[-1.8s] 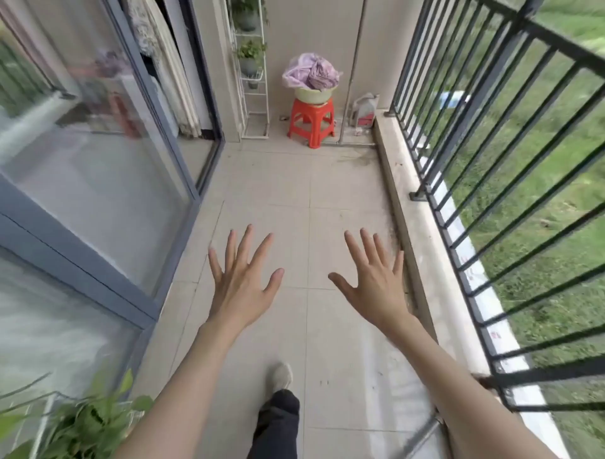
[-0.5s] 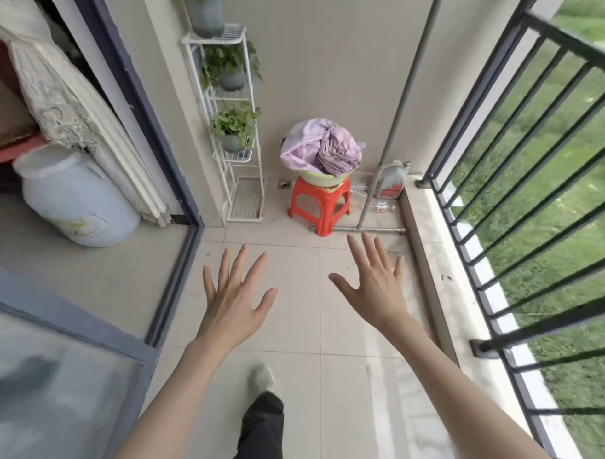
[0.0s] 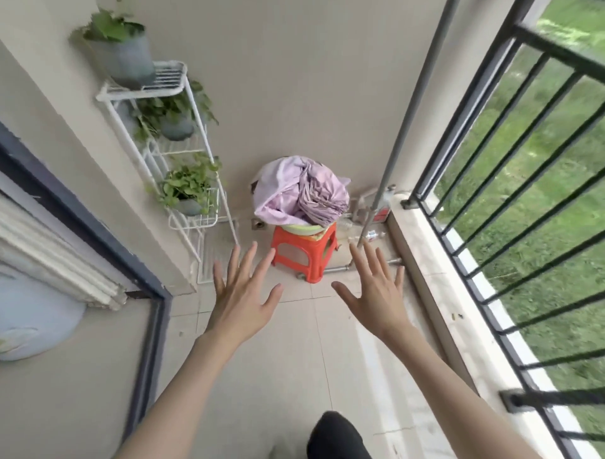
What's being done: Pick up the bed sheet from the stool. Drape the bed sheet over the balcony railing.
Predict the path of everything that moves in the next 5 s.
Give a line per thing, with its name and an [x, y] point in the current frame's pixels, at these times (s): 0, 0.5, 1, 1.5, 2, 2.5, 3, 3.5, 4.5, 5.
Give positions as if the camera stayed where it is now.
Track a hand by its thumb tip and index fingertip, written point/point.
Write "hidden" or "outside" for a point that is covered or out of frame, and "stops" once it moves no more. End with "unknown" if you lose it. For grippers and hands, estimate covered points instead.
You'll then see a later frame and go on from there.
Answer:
pink floral bed sheet: [299, 192] [299, 192] [299, 192] [301, 184] [304, 163] [307, 119] [310, 25] outside outside outside
left hand: [279, 286]/[270, 245] [309, 188]/[301, 177] [313, 197]/[299, 196] [326, 185]/[321, 201] [325, 157]/[315, 161] [316, 77]/[313, 71] outside outside outside outside
right hand: [333, 281]/[352, 238] [338, 194]/[351, 174] [333, 192]/[343, 184] [342, 185]/[334, 191] [330, 154]/[328, 155] [311, 79]/[312, 79] outside outside outside outside

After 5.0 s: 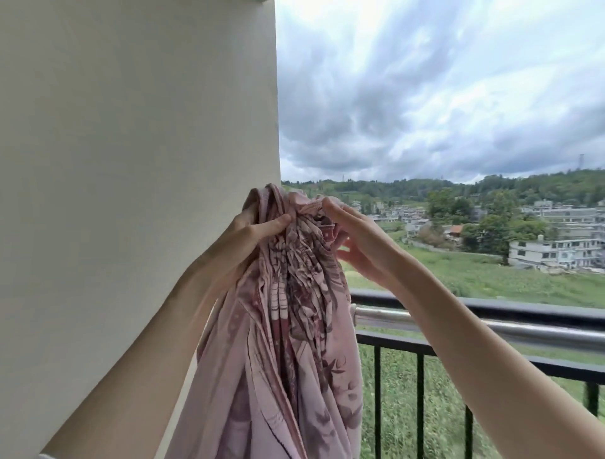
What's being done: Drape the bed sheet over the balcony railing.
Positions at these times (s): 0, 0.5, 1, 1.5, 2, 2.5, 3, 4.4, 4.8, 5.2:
pink floral bed sheet: [284, 331] [331, 345] [408, 335] [400, 395] [380, 427] [359, 411] [397, 450] [359, 408] [312, 378] [252, 402]
left hand: [295, 217]/[296, 201] [350, 271]/[355, 262] [433, 230]/[421, 226] [384, 283]/[378, 314] [343, 336]/[337, 347] [337, 268]/[352, 274] [387, 375]/[373, 411] [334, 296]/[333, 300] [293, 283]/[300, 286] [222, 297]/[230, 309]
right hand: [318, 208]/[307, 205] [352, 266]/[365, 272] [451, 220]/[437, 216] [415, 278]/[425, 250] [378, 329]/[380, 297] [381, 333]/[384, 296] [405, 349]/[422, 333] [385, 313]/[369, 317] [330, 261]/[321, 266] [273, 328]/[262, 344]

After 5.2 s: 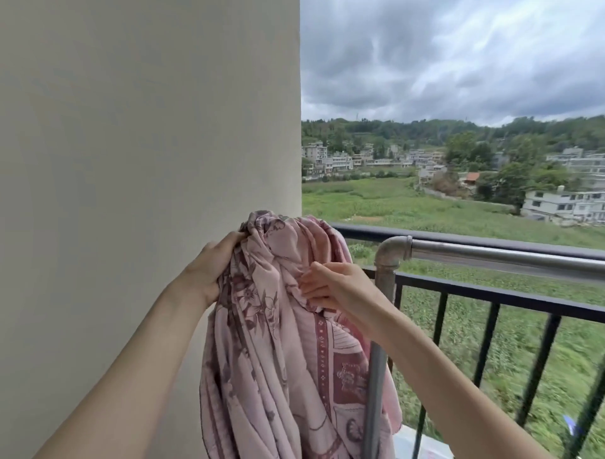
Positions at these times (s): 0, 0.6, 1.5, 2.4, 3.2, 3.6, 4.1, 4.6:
pink floral bed sheet: [288, 341] [253, 396] [259, 445] outside [279, 435] [285, 323] [312, 252] [419, 268]
left hand: [248, 232]/[259, 245] [249, 276]/[257, 288] [217, 309]/[227, 313] [267, 360]/[247, 336] [264, 339]/[240, 313] [285, 198]/[267, 181] [303, 145]/[293, 128] [482, 137]/[418, 111]
right hand: [308, 266]/[297, 283] [269, 336]/[264, 337] [306, 358]/[299, 357] [351, 397]/[346, 419] [301, 313]/[292, 333] [339, 163]/[313, 186] [394, 97]/[333, 126] [554, 96]/[474, 127]

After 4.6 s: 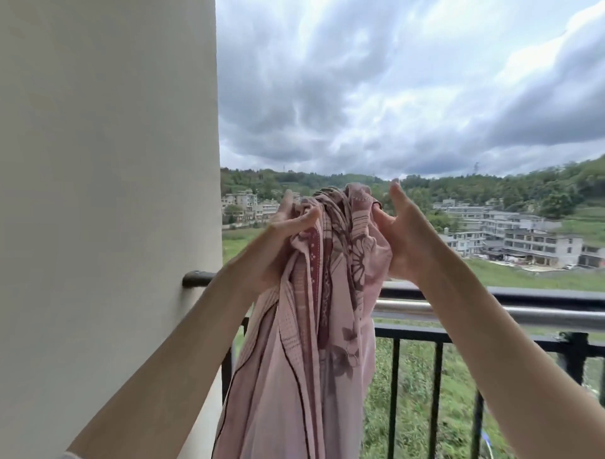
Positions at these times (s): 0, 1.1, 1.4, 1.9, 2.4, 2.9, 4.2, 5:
pink floral bed sheet: [312, 322] [421, 405] [424, 437] outside outside outside outside [511, 439]
left hand: [337, 218]/[304, 187] [414, 306]/[409, 273] [454, 427]/[390, 339] [413, 449]/[420, 432] outside outside outside [483, 299]/[483, 285]
right hand: [392, 183]/[345, 202] [472, 335]/[461, 312] [441, 394]/[420, 386] [456, 412]/[447, 416] outside outside outside [538, 283]/[521, 284]

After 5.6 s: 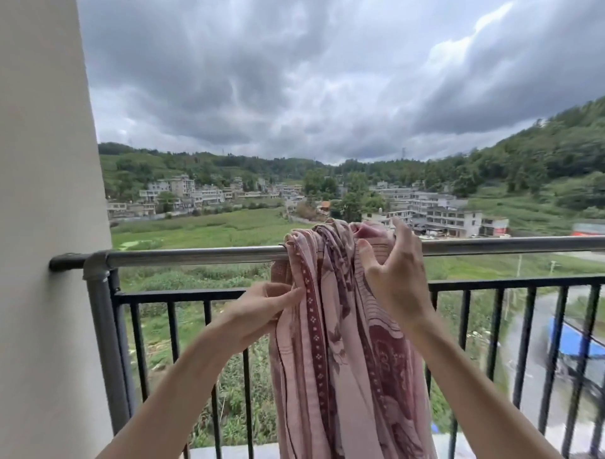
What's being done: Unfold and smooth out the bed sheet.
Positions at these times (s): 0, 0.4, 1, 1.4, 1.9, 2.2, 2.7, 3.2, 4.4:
pink floral bed sheet: [345, 341] [325, 332] [260, 328] [238, 317] [236, 327] [248, 331] [271, 340] [273, 334] [362, 326]
left hand: [306, 294]/[312, 295] [248, 235]/[252, 237] [129, 249]/[144, 258] [71, 244]/[75, 237] [174, 246]/[183, 243] [190, 247]/[193, 256] [218, 246]/[219, 242] [310, 252]/[301, 246] [310, 246]/[294, 247]
right hand: [360, 241]/[387, 214] [295, 262]/[288, 234] [213, 254]/[228, 230] [189, 243]/[195, 248] [198, 243]/[212, 236] [278, 244]/[294, 248] [335, 247]/[340, 226] [368, 250]/[368, 270] [491, 243]/[484, 247]

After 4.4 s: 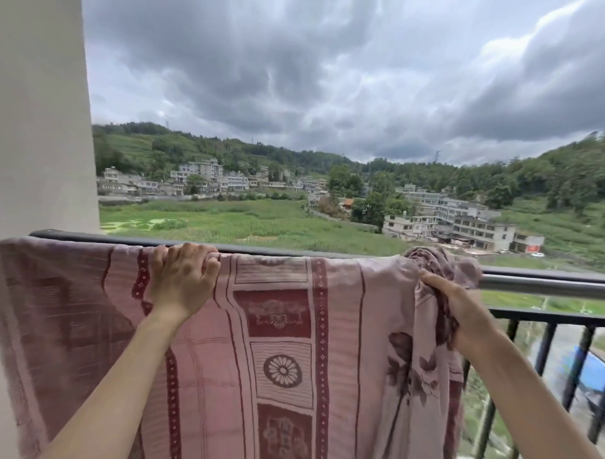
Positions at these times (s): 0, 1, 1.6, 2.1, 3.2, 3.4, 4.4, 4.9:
pink floral bed sheet: [251, 345] [346, 359] [384, 353] [478, 354] outside outside outside outside
left hand: [213, 255]/[213, 252] [366, 271]/[351, 269] [493, 287]/[469, 269] [474, 281]/[452, 279] outside/[576, 286] outside/[594, 281] outside outside
right hand: [414, 275]/[407, 278] [523, 280]/[520, 283] [528, 297]/[496, 296] outside outside outside outside outside

